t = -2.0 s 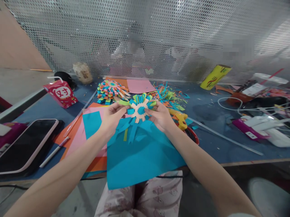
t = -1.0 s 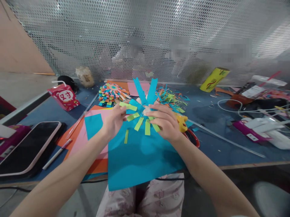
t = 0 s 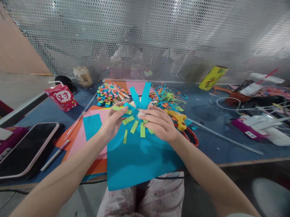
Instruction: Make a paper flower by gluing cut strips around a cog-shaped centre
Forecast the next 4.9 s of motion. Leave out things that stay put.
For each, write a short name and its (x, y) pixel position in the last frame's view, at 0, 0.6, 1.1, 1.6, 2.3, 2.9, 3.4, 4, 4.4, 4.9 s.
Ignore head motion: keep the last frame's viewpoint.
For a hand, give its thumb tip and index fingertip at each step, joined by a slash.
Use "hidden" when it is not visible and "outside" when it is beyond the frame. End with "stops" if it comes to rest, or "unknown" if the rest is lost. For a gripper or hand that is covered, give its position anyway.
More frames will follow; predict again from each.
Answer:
blue and green paper flower: (138, 113) (138, 113) (137, 117) (129, 106) (127, 105) (128, 106) (125, 103) (127, 105) stops
yellow hot glue gun: (179, 118) (179, 118) (179, 118) (179, 116) (190, 106) (172, 110) (175, 112) (187, 101) (198, 101) (156, 112)
left hand: (130, 108)/(126, 103) (131, 107)/(126, 103) (123, 100)/(124, 107) (126, 106)/(124, 105) (122, 106)/(119, 107) (126, 106)/(121, 108) (124, 104)/(120, 106) (124, 106)/(120, 108) (124, 105)/(119, 108) (124, 106)/(122, 108)
right hand: (146, 126)/(143, 129) (147, 124)/(142, 127) (148, 120)/(146, 125) (173, 110)/(179, 114) (185, 116)/(185, 113) (163, 122)/(177, 117) (164, 124)/(180, 119) (187, 111)/(193, 104) (192, 113)/(202, 105) (157, 123)/(163, 117)

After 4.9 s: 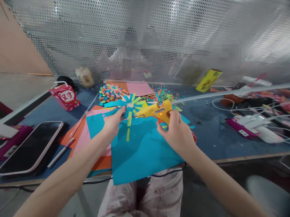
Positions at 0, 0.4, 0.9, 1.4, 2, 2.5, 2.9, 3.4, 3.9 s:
blue and green paper flower: (130, 105) (130, 106) (130, 105) (130, 105) (130, 105) (129, 105) (130, 105) (138, 108) (148, 107)
yellow hot glue gun: (158, 111) (154, 112) (154, 112) (154, 112) (157, 114) (200, 117) (193, 118) (192, 123) (192, 123)
left hand: (127, 105)/(125, 108) (127, 105)/(124, 108) (126, 106)/(125, 108) (129, 106)/(125, 108) (127, 105)/(124, 108) (126, 106)/(123, 107) (126, 106)/(123, 108) (135, 108)/(130, 110) (149, 129)/(152, 125)
right hand: (159, 121)/(164, 116) (156, 122)/(160, 117) (156, 122)/(160, 118) (158, 120)/(161, 118) (161, 124)/(162, 121) (191, 124)/(202, 123) (187, 122)/(197, 123) (154, 114)/(149, 103) (153, 108)/(152, 108)

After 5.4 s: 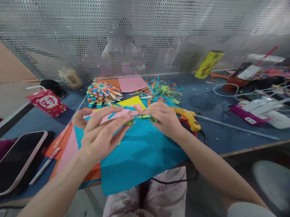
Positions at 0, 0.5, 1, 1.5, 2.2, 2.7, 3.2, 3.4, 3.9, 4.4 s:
blue and green paper flower: (140, 117) (140, 118) (134, 120) (134, 124) (139, 111) (142, 114) (143, 120) (142, 121) stops
left hand: (124, 124)/(136, 118) (124, 124)/(134, 117) (117, 115)/(114, 96) (121, 111)/(118, 99) unknown
right hand: (148, 116)/(138, 116) (148, 116)/(138, 116) (142, 122)/(144, 124) (141, 126)/(144, 126) (146, 112)/(154, 117) (150, 117)/(141, 114) (152, 124)/(143, 125) (152, 124)/(145, 125) (151, 123)/(145, 125) (149, 123)/(145, 122)

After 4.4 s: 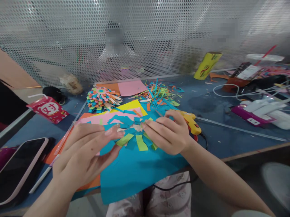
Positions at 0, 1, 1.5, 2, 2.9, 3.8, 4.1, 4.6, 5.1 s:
blue and green paper flower: (137, 128) (137, 126) (139, 114) (137, 115) (135, 134) (138, 131) stops
left hand: (116, 140)/(127, 128) (118, 138)/(128, 119) unknown
right hand: (147, 129)/(143, 128) (146, 127)/(142, 126) (149, 114)/(151, 117) (145, 116)/(149, 121) (137, 135)/(129, 132) (150, 111)/(147, 114) (140, 131)/(132, 130) (146, 123)/(140, 122) (145, 120)/(142, 121)

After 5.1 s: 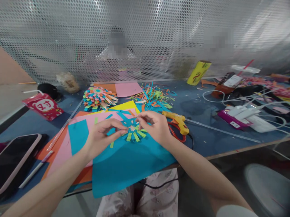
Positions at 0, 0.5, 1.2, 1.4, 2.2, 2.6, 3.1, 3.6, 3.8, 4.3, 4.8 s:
left hand: (126, 130)/(127, 129) (123, 120)/(126, 111) (112, 115)/(117, 110) (115, 116)/(119, 110) (120, 122)/(120, 117) (120, 125)/(117, 107) (119, 123)/(127, 112) (92, 105)/(124, 118) (86, 106)/(120, 119) (80, 106)/(129, 124) (109, 125)/(114, 116)
right hand: (138, 118)/(135, 120) (128, 125)/(132, 128) (121, 126)/(123, 127) (126, 119)/(125, 119) (125, 121)/(121, 116) (120, 129)/(113, 121) (129, 121)/(125, 123) (125, 125)/(118, 122) (120, 124)/(113, 122) (143, 98)/(139, 107) (128, 127)/(133, 127)

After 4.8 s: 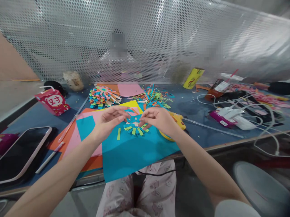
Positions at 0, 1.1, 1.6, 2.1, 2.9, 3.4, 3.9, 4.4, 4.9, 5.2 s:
left hand: (124, 115)/(127, 109) (134, 125)/(131, 110) (132, 124)/(134, 111) (132, 121)/(126, 107) (134, 122)/(132, 112) (136, 123)/(135, 115) (133, 125)/(133, 126) (133, 123)/(136, 121) (125, 119)/(124, 119) (125, 118)/(123, 119)
right hand: (137, 120)/(141, 120) (135, 115)/(135, 111) (135, 125)/(128, 112) (147, 117)/(141, 106) (133, 127)/(129, 114) (138, 122)/(134, 122) (159, 110)/(154, 107) (147, 132)/(140, 132) (161, 160)/(148, 154) (163, 162)/(152, 155)

